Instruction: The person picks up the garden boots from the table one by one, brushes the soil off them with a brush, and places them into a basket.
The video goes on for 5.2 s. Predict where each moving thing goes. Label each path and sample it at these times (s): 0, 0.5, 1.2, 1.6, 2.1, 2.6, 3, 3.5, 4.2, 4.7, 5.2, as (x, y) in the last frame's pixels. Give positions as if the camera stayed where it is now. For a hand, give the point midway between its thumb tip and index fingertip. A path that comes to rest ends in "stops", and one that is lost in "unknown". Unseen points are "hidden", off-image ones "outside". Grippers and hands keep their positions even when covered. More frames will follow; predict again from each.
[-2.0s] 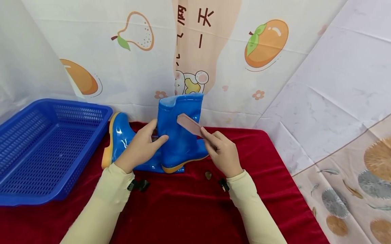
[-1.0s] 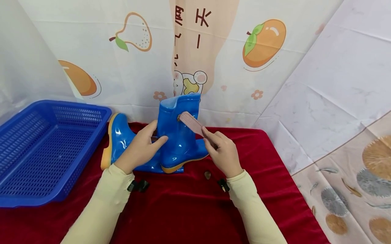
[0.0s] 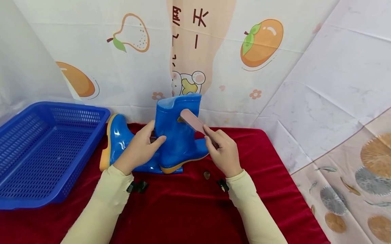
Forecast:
oblong brown clump of soil: (180, 120) (177, 119) (188, 115) (184, 116) (183, 115) (182, 115) (183, 109) (183, 110) (184, 112) (186, 115) (185, 120)

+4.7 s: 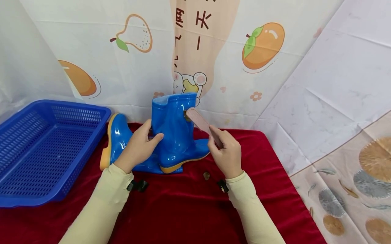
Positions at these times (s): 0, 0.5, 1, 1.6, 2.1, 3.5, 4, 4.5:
pink cleaning brush: (204, 125) (200, 126) (205, 125) (192, 135) (191, 137) (198, 132) (206, 127) (203, 129)
oblong brown clump of soil: (187, 116) (187, 120) (186, 125) (155, 180) stops
left hand: (159, 127) (161, 127) (157, 127) (158, 127) (160, 127) (162, 130) (164, 134) (168, 138)
right hand: (208, 132) (204, 132) (209, 131) (197, 140) (198, 146) (205, 146) (213, 143) (211, 145)

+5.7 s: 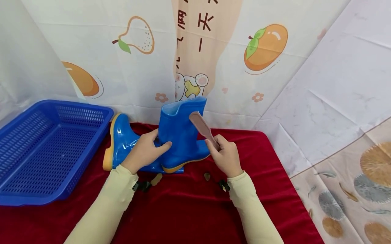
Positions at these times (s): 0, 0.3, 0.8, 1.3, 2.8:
blue rubber boot with yellow sole: (181, 138) (181, 138) (182, 139) (179, 134) (146, 113)
pink cleaning brush: (204, 129) (204, 131) (211, 128) (217, 126) (211, 132)
left hand: (168, 136) (169, 138) (169, 140) (164, 135) (131, 117)
right hand: (207, 146) (208, 146) (215, 146) (219, 144) (216, 148)

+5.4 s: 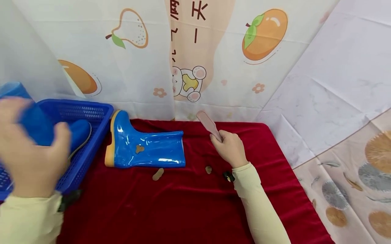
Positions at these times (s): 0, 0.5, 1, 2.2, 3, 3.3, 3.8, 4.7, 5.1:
blue rubber boot with yellow sole: (142, 146) (142, 146) (145, 145) (145, 143) (144, 141) (143, 141) (143, 135) (169, 134) (163, 139)
pink cleaning brush: (210, 126) (210, 126) (208, 128) (206, 128) (203, 131) (201, 131) (202, 131) (188, 133) (184, 136)
left hand: (60, 110) (139, 153) (141, 156) (145, 155) (151, 150) (155, 148) (153, 140) (162, 123) (163, 138)
right hand: (216, 141) (216, 142) (215, 143) (214, 143) (211, 145) (209, 147) (210, 146) (192, 149) (190, 151)

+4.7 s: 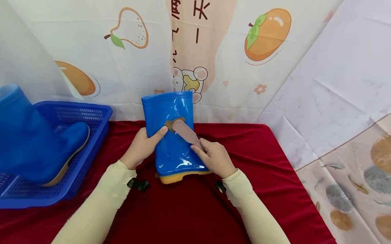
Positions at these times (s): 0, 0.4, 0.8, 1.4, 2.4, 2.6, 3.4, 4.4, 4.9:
blue rubber boot with yellow sole: (173, 140) (170, 147) (167, 139) (167, 139) (164, 137) (164, 137) (164, 137) (161, 134) (165, 135)
pink cleaning brush: (189, 136) (185, 138) (185, 134) (182, 133) (177, 140) (183, 129) (171, 130) (175, 133) (169, 131)
left hand: (163, 126) (163, 140) (160, 134) (158, 134) (153, 130) (152, 130) (151, 129) (147, 127) (153, 130)
right hand: (194, 152) (191, 154) (190, 151) (188, 149) (185, 142) (185, 140) (177, 138) (181, 139) (177, 140)

